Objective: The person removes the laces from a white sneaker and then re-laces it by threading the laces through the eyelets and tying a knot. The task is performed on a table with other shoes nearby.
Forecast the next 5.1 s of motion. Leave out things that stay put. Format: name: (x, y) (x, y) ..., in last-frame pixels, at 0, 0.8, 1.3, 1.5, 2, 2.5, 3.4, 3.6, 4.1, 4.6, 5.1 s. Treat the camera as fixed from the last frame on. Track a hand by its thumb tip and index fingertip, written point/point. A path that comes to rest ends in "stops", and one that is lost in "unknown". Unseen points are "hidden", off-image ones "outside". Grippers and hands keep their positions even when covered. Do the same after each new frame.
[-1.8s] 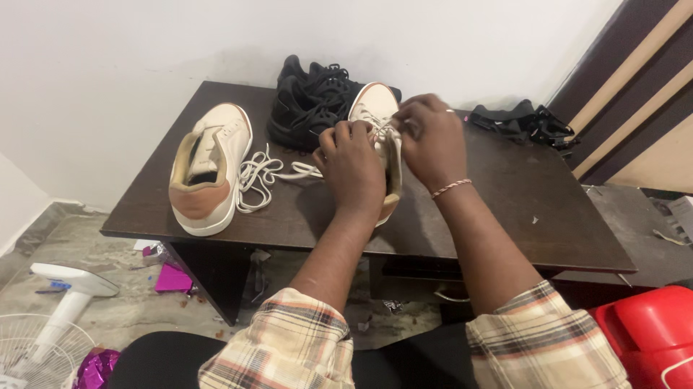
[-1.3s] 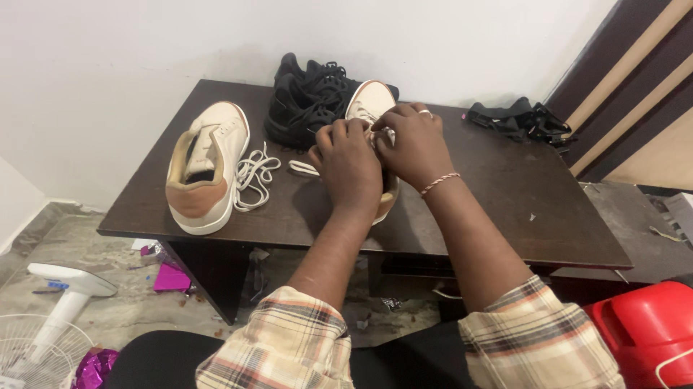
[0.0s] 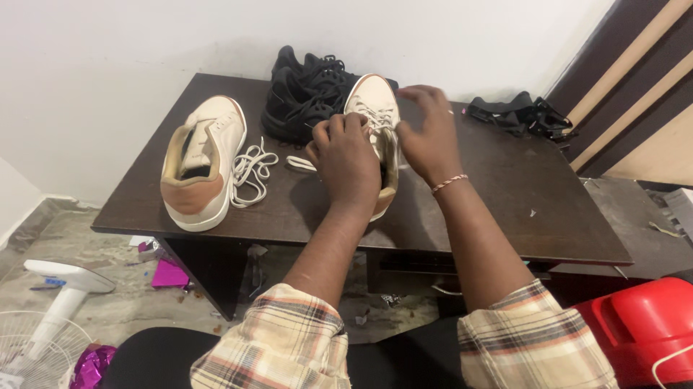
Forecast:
left hand: (369, 130)/(363, 121) (367, 129)/(362, 122) (369, 132)/(363, 124) (370, 131)/(363, 122) (368, 132)/(362, 122) (367, 129)/(360, 122) (373, 124)/(376, 119) (372, 125)/(375, 119) (359, 102)/(354, 92) (387, 123)/(382, 102) (371, 121)/(375, 118)
right hand: (400, 122)/(399, 100) (408, 118)/(408, 105) (403, 115)/(406, 112) (397, 123)/(395, 109) (411, 110)/(413, 112) (405, 135)/(422, 125) (379, 131)/(400, 129) (381, 136)/(399, 128) (380, 134)/(399, 122) stops

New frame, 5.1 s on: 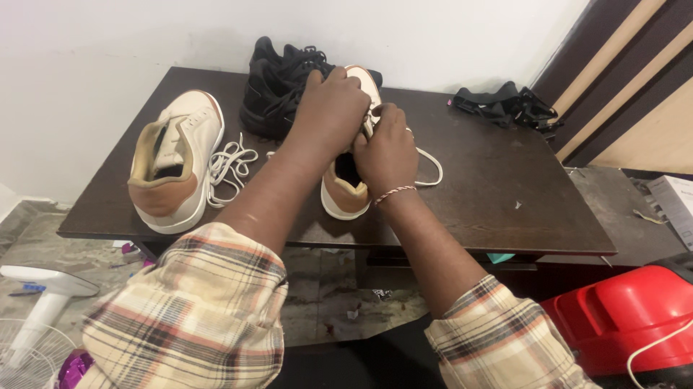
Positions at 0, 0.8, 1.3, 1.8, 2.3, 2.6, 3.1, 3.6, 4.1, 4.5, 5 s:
white shoelace: (368, 116) (362, 116) (368, 115) (345, 107) (367, 114) (359, 113) (371, 113) (367, 111) (372, 116) stops
left hand: (352, 117)/(357, 114) (358, 108)/(347, 94) (362, 121)/(366, 110) (321, 83)/(323, 87) (357, 114)/(362, 110) (336, 83)/(340, 72) (359, 129)/(361, 109) (366, 106)/(366, 86) (362, 127)/(369, 115) (359, 125)/(361, 100) (360, 104)/(369, 93)

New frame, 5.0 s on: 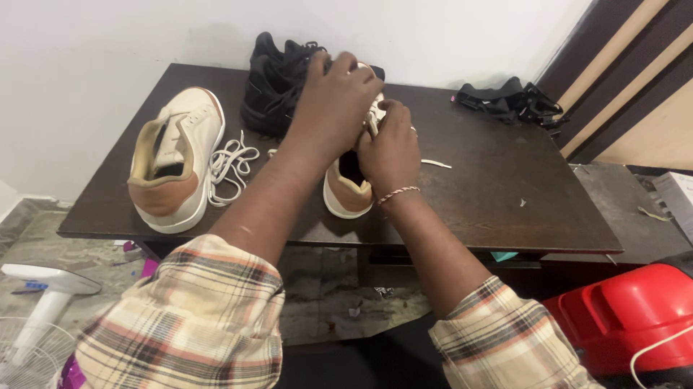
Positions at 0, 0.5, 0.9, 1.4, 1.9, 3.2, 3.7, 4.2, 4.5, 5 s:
white shoelace: (374, 110) (375, 108) (363, 110) (369, 104) (369, 108) (353, 107) (368, 110) (331, 113) (348, 109) (348, 111)
left hand: (362, 99)/(371, 88) (363, 104)/(367, 87) (344, 86)/(351, 61) (362, 97)/(370, 84) (362, 116)/(365, 99) (327, 90)/(326, 66) (359, 117)/(364, 103) (298, 70)/(296, 54) (332, 104)/(330, 88) (350, 128)/(336, 104)
right hand: (367, 130)/(383, 104) (361, 126)/(382, 106) (366, 128)/(382, 104) (364, 126)/(382, 106) (365, 127)/(383, 106) (365, 131)/(382, 107) (360, 124)/(381, 107) (366, 132)/(383, 107) (364, 133)/(381, 110) (359, 123)/(363, 111)

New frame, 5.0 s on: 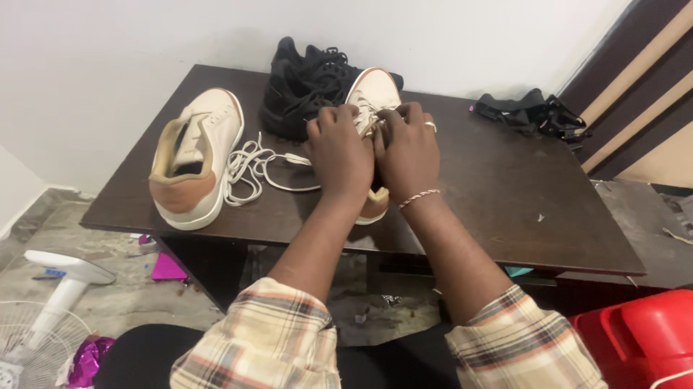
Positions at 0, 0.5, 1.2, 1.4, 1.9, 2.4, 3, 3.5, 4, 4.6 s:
white shoelace: (367, 117) (381, 114) (361, 116) (362, 118) (376, 114) (364, 120) (361, 114) (370, 112) (357, 115) (376, 110)
right hand: (377, 129)/(382, 117) (409, 106)/(411, 107) (376, 121)/(378, 120) (378, 132)/(377, 122) (410, 101)/(414, 98) (376, 131)/(373, 114) (375, 123)/(378, 120) (400, 97)/(406, 95) (373, 128)/(367, 108) (408, 93)/(412, 82)

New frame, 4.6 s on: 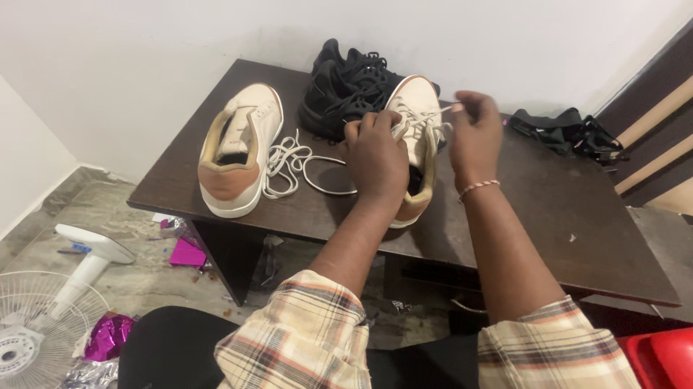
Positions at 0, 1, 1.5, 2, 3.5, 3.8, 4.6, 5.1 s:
white shoelace: (423, 118) (422, 119) (410, 123) (419, 120) (428, 129) (424, 126) (436, 125) (434, 122)
left hand: (400, 141)/(396, 118) (398, 142)/(394, 116) (401, 141)/(395, 117) (399, 141)/(394, 116) (397, 140)/(396, 115) (397, 141)/(397, 115) (429, 125)/(437, 110) (434, 123)/(430, 110)
right hand: (452, 104)/(457, 93) (451, 111)/(453, 103) (417, 126)/(422, 123) (454, 113)/(453, 115) (493, 149)/(510, 141) (451, 124)/(476, 111) (428, 117)/(446, 110) (435, 118)/(448, 108)

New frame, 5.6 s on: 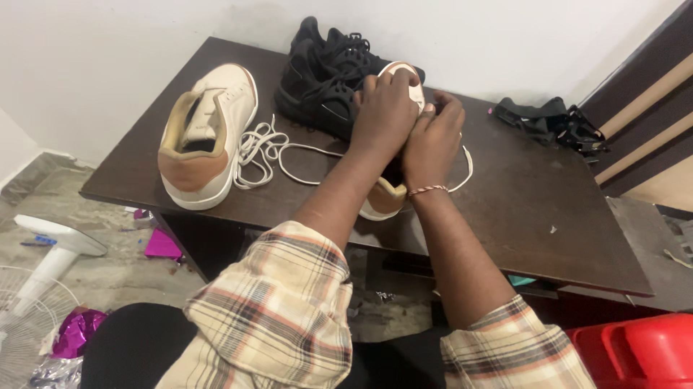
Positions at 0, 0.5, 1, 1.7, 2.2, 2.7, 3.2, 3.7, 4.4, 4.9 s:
white shoelace: (415, 109) (401, 108) (410, 110) (395, 104) (410, 109) stops
left hand: (413, 103)/(411, 84) (377, 84)/(368, 70) (403, 106)/(401, 91) (370, 92)/(368, 81) (409, 116)/(410, 101) (409, 117)/(413, 99) (395, 101)/(393, 72) (392, 83)/(391, 70) (412, 108)/(418, 99) (407, 109)/(410, 85)

